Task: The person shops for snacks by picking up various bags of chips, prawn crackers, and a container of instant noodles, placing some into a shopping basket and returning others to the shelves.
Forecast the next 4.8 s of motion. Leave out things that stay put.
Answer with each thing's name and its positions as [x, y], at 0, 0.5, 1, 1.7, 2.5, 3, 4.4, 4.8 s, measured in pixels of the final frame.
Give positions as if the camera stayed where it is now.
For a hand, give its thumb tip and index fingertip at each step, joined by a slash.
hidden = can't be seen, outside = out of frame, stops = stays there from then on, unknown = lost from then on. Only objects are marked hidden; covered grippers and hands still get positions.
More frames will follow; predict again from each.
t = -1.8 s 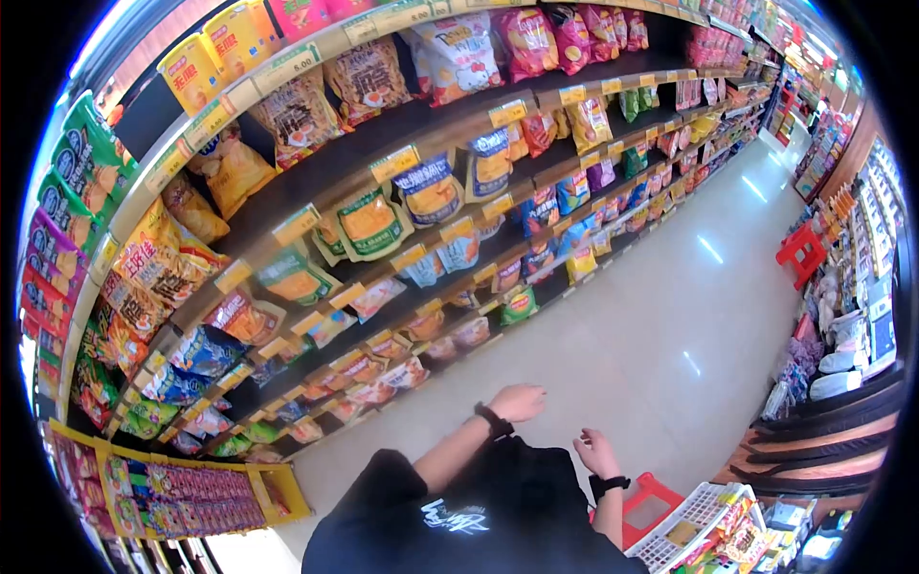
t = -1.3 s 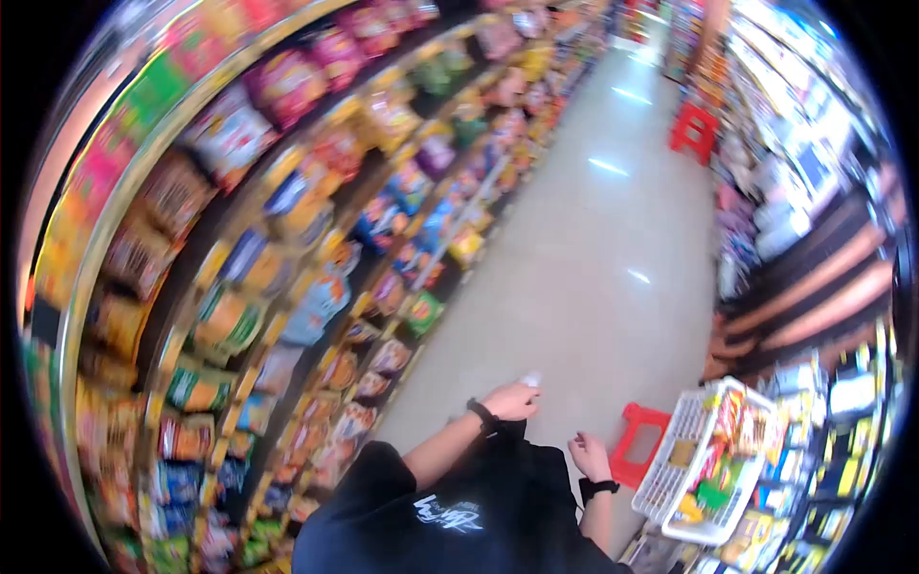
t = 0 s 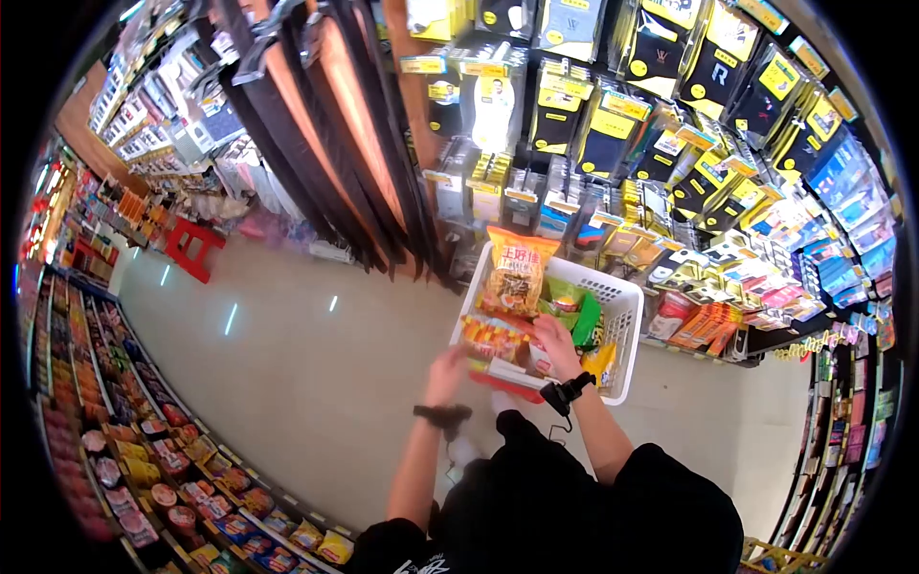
orange Oishi prawn cracker bag: [517, 273] [518, 269] [480, 259] outside hidden hidden hidden hidden
left hand: [464, 354]/[463, 343] [502, 288]/[495, 271] [471, 317]/[448, 284] outside unknown
right hand: [533, 329]/[534, 317] [528, 284]/[533, 270] [512, 274]/[507, 254] outside unknown

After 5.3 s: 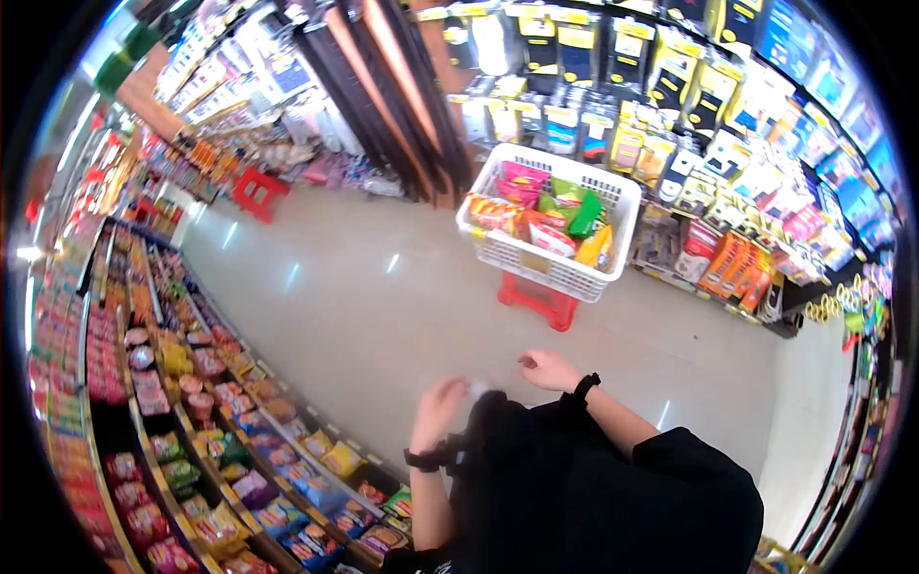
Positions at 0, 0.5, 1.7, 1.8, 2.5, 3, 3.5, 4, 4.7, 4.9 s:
pink prawn cracker bag with striped edges: [495, 215] [495, 215] [556, 197] [585, 193] [679, 504] outside outside hidden hidden hidden
left hand: [458, 383]/[463, 374] [468, 256]/[465, 244] [520, 197]/[532, 169] [544, 198]/[560, 166] [663, 477]/[707, 462] outside unknown
right hand: [522, 367]/[521, 357] [539, 289]/[543, 278] [560, 210]/[564, 208] [588, 204]/[595, 198] [638, 534]/[658, 547] outside outside unknown

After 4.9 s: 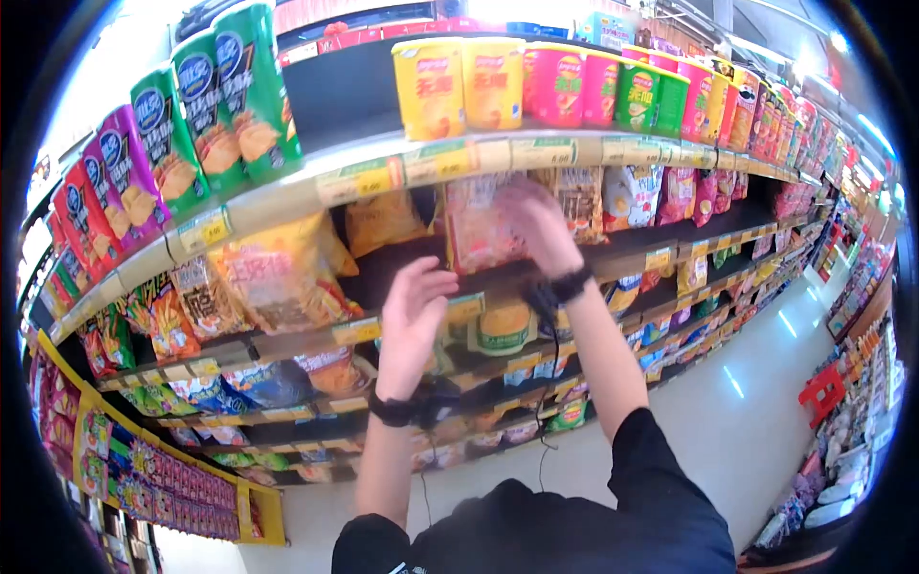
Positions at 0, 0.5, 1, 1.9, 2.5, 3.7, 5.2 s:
left hand: [443, 295]/[438, 258] [452, 460]/[459, 452] [564, 537]/[568, 534] outside outside unknown
right hand: [515, 206]/[513, 181] [515, 429]/[512, 423] [597, 546]/[597, 533] outside outside unknown

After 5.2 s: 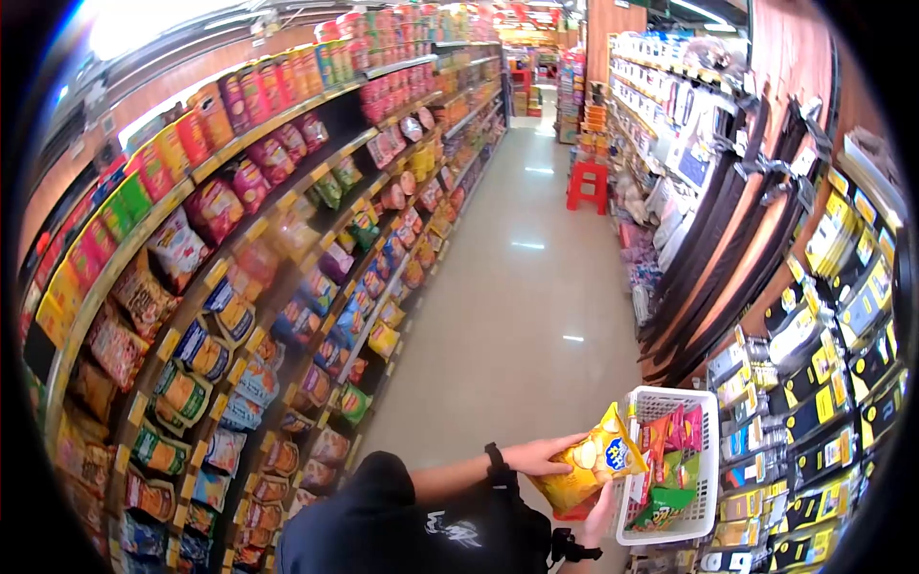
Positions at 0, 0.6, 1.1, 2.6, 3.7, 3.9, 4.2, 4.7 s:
yellow potato chip bag: [589, 462] [496, 402] [330, 373] [88, 395] stops
left hand: [569, 463]/[588, 430] [472, 413]/[478, 373] [321, 391]/[308, 364] [89, 408]/[81, 409] [227, 413]/[227, 402] [310, 449]/[317, 443] [395, 427]/[401, 425] [506, 425]/[513, 428]
right hand: [616, 481]/[601, 472] [515, 426]/[523, 412] [350, 380]/[354, 369] [94, 384]/[95, 368] [238, 396]/[243, 387] [370, 424]/[377, 418] [459, 455]/[471, 450] [514, 465]/[523, 468]

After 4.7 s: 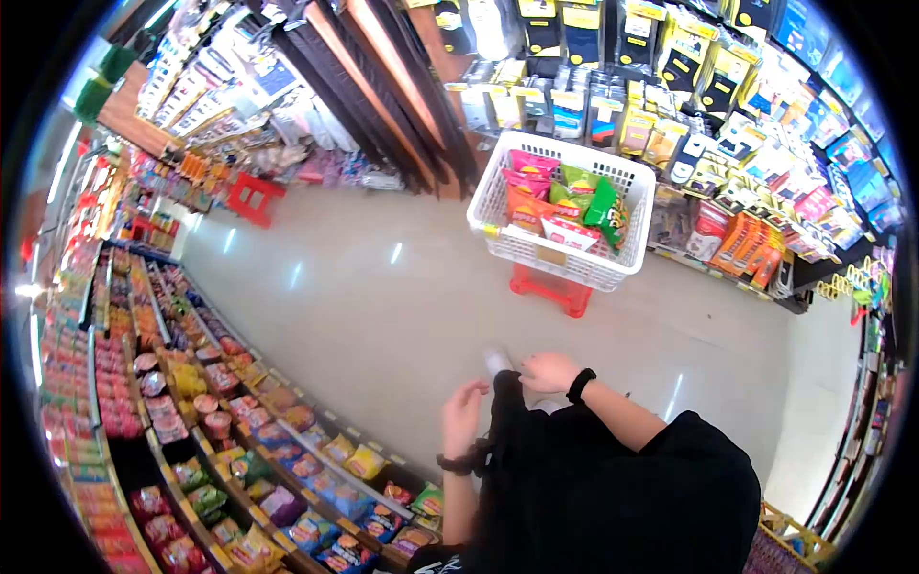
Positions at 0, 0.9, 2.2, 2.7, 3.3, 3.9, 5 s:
white Hello Kitty snack bag: [570, 234] [570, 234] [580, 204] [432, 204] [317, 491] outside outside
left hand: [477, 388]/[482, 380] [523, 221]/[521, 226] [562, 220]/[559, 203] [437, 240]/[401, 208] [344, 499]/[316, 511] outside outside
right hand: [524, 378]/[528, 367] [583, 244]/[601, 254] [594, 225]/[594, 222] [465, 201]/[454, 174] [335, 472]/[296, 448] outside outside

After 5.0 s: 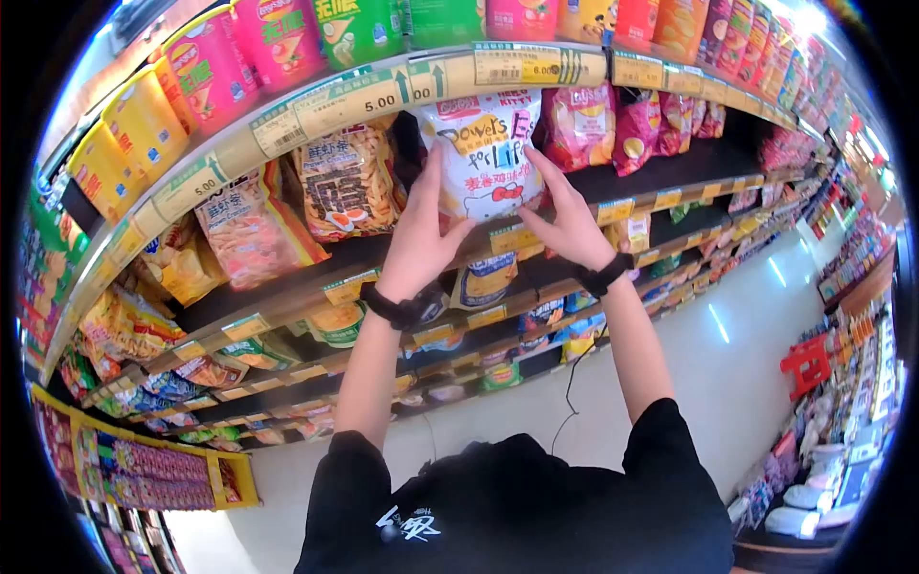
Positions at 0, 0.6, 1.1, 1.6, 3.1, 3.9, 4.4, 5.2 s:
left hand: [475, 220]/[434, 143] [445, 282]/[417, 232] [516, 446]/[525, 439] [621, 514]/[628, 509] outside outside outside outside
right hand: [530, 204]/[531, 145] [517, 379]/[527, 331] [553, 492]/[564, 480] [608, 552]/[614, 545] outside outside outside outside

